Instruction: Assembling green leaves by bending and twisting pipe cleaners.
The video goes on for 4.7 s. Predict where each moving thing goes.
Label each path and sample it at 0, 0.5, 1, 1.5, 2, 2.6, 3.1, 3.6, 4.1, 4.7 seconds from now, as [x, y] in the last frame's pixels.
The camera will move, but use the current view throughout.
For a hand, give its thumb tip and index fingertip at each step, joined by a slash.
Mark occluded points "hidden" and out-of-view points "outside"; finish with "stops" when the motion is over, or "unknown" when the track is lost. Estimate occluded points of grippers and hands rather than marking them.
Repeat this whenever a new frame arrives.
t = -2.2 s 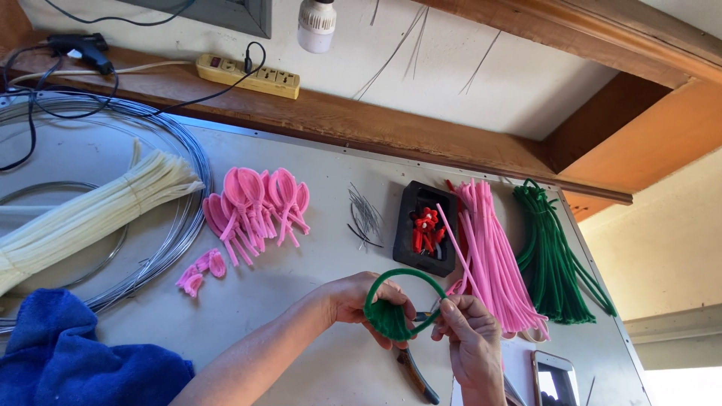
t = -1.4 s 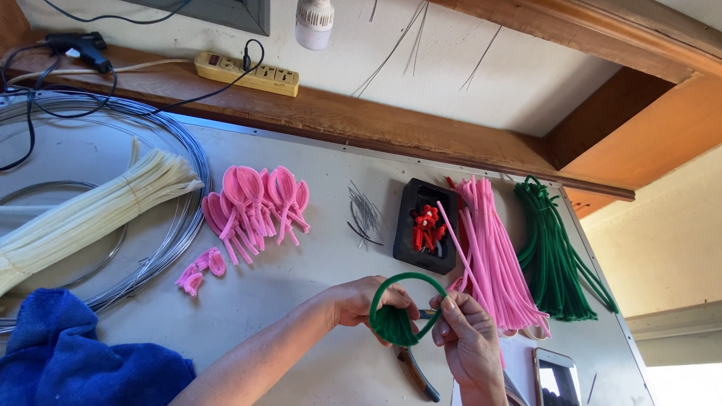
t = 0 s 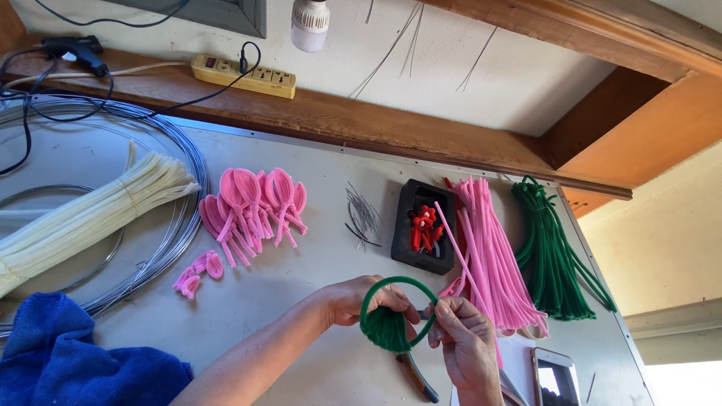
green pipe cleaner leaf with ring frame: [394, 317] [409, 292] [396, 317] [394, 309] [401, 337] [402, 350] [402, 355] [402, 343] [403, 346] [399, 349]
left hand: [409, 305]/[416, 319] [383, 233]/[418, 264] [403, 323]/[417, 301] [408, 331]/[417, 307] [417, 321]/[411, 320] [428, 336]/[441, 310] [431, 332]/[437, 325] [426, 314]/[425, 318] [427, 311]/[416, 319] [427, 316]/[416, 321]
right hand: [439, 305]/[432, 307] [453, 296]/[448, 297] [439, 304]/[433, 305] [431, 305]/[426, 309] [425, 314]/[421, 318] [423, 321]/[424, 331] [431, 322]/[423, 326] [424, 322]/[423, 310] [424, 320]/[424, 311] [420, 326]/[410, 319]

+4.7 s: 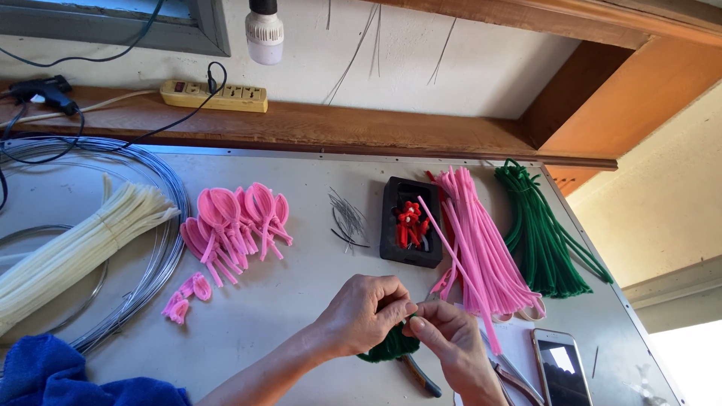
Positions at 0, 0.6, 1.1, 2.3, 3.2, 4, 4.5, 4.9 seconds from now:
green pipe cleaner leaf with ring frame: [393, 344] [396, 343] [398, 348] [407, 325] [403, 328] [410, 339] [403, 333] [402, 346]
left hand: [415, 307]/[405, 314] [412, 316]/[405, 324] [413, 318]/[409, 318] [418, 308]/[399, 319] [417, 309]/[402, 323] [423, 301]/[421, 301] [416, 314]/[409, 310] [407, 313]/[418, 298]
right hand: [412, 318]/[403, 313] [416, 323]/[406, 322] [413, 326]/[409, 321] [419, 319]/[422, 314] [414, 321]/[416, 319] [428, 305]/[419, 304] [423, 312]/[424, 316] [421, 310]/[416, 311]

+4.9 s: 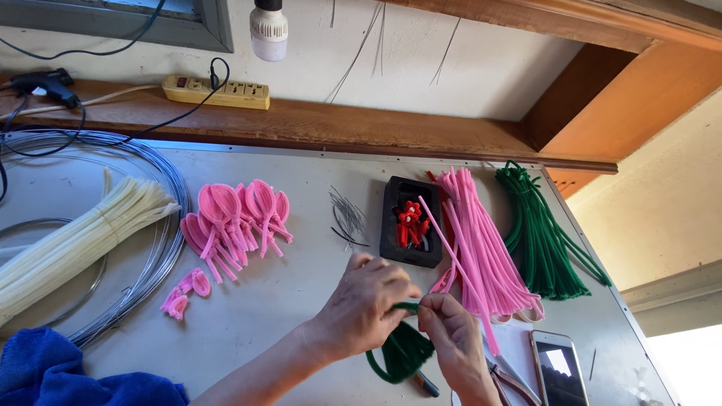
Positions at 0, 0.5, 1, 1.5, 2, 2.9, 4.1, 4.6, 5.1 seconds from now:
green pipe cleaner leaf with ring frame: [402, 345] [402, 343] [420, 306] [411, 296] [426, 283] [428, 282] [395, 279] [390, 281] [405, 295]
left hand: [408, 312]/[419, 298] [421, 307]/[409, 308] [404, 300]/[422, 266] [405, 302]/[418, 285] [413, 318]/[424, 258] [419, 300]/[431, 265] [397, 272]/[411, 263] [400, 277]/[415, 272] [406, 299]/[427, 295]
right hand: [421, 310]/[416, 311] [423, 312]/[421, 315] [455, 293]/[448, 296] [431, 301]/[425, 283] [449, 304]/[449, 296] [434, 310]/[437, 304] [421, 307]/[412, 301] [398, 296]/[397, 282] [397, 300]/[394, 305]

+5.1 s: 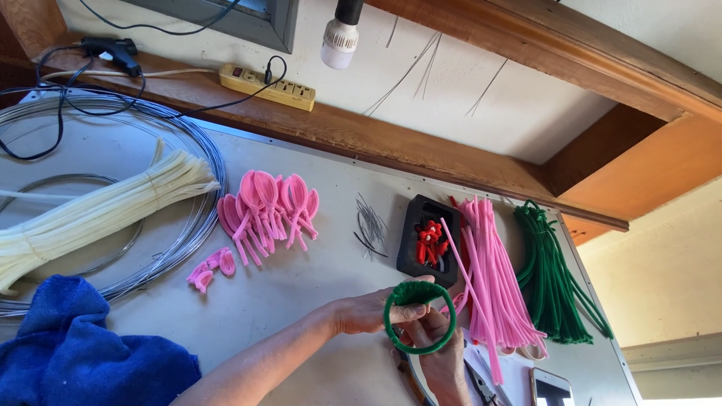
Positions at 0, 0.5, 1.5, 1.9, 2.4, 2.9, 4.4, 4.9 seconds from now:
green pipe cleaner leaf with ring frame: [419, 311] [422, 309] [424, 314] [425, 318] [415, 318] [410, 320] [419, 319] [398, 337]
left hand: [424, 314]/[442, 314] [408, 264]/[421, 259] [416, 293]/[424, 277] [413, 298]/[429, 282] [417, 307]/[401, 310] [418, 298]/[430, 292] [424, 298]/[431, 281] [406, 350]/[416, 335]
right hand: [407, 315]/[403, 320] [412, 315]/[411, 324] [407, 314]/[403, 324] [412, 318]/[407, 323] [404, 325]/[402, 331] [400, 328]/[401, 340] [409, 326]/[413, 340] [398, 345]/[406, 359]

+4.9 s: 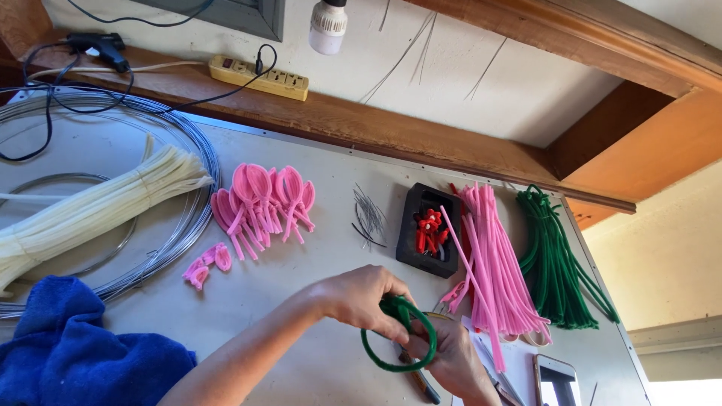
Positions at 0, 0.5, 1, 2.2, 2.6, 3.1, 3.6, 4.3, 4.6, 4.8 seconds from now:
green pipe cleaner leaf with ring frame: [398, 329] [389, 381] [406, 340] [410, 289] [414, 292] [416, 292] [410, 294] [399, 342] [399, 343] [385, 306]
left hand: [406, 342]/[416, 327] [403, 369]/[400, 369] [416, 329]/[419, 328] [416, 279]/[417, 272] [422, 282]/[424, 273] [423, 285]/[427, 276] [417, 285]/[420, 277] [406, 334]/[408, 332] [406, 332]/[408, 332] [393, 299]/[394, 295]
right hand: [399, 337]/[407, 351] [404, 368]/[400, 370] [461, 319]/[439, 308] [425, 312]/[416, 314] [434, 307]/[420, 323] [438, 309]/[424, 325] [435, 310]/[423, 326] [436, 310]/[429, 313] [436, 309]/[429, 314] [460, 297]/[435, 304]

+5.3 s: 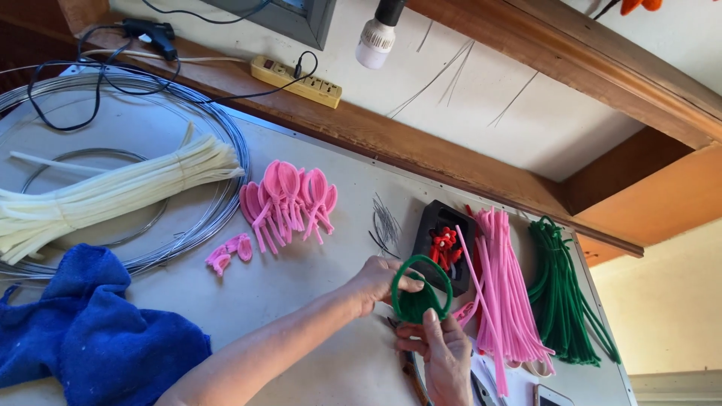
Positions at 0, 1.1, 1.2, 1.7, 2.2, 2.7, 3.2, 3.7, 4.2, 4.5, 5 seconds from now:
green pipe cleaner leaf with ring frame: [420, 293] [429, 326] [429, 325] [440, 313] [418, 324] [414, 330] [452, 309] [434, 300] [420, 285] stops
left hand: [422, 287]/[421, 278] [432, 284]/[422, 287] [434, 287]/[427, 288] [447, 326]/[453, 328] [420, 323]/[423, 324] [409, 331]/[414, 328] [423, 314]/[444, 291] [439, 312]/[454, 309] [422, 286]/[424, 293] [417, 284]/[419, 300] [417, 286]/[421, 304]
right hand: [428, 313]/[420, 309] [421, 314]/[422, 315] [422, 314]/[421, 314] [459, 312]/[443, 309] [445, 316]/[440, 302] [433, 318]/[433, 305] [459, 315]/[461, 306] [437, 315]/[438, 306] [438, 320]/[443, 304] [414, 325]/[423, 299] [414, 325]/[416, 315]

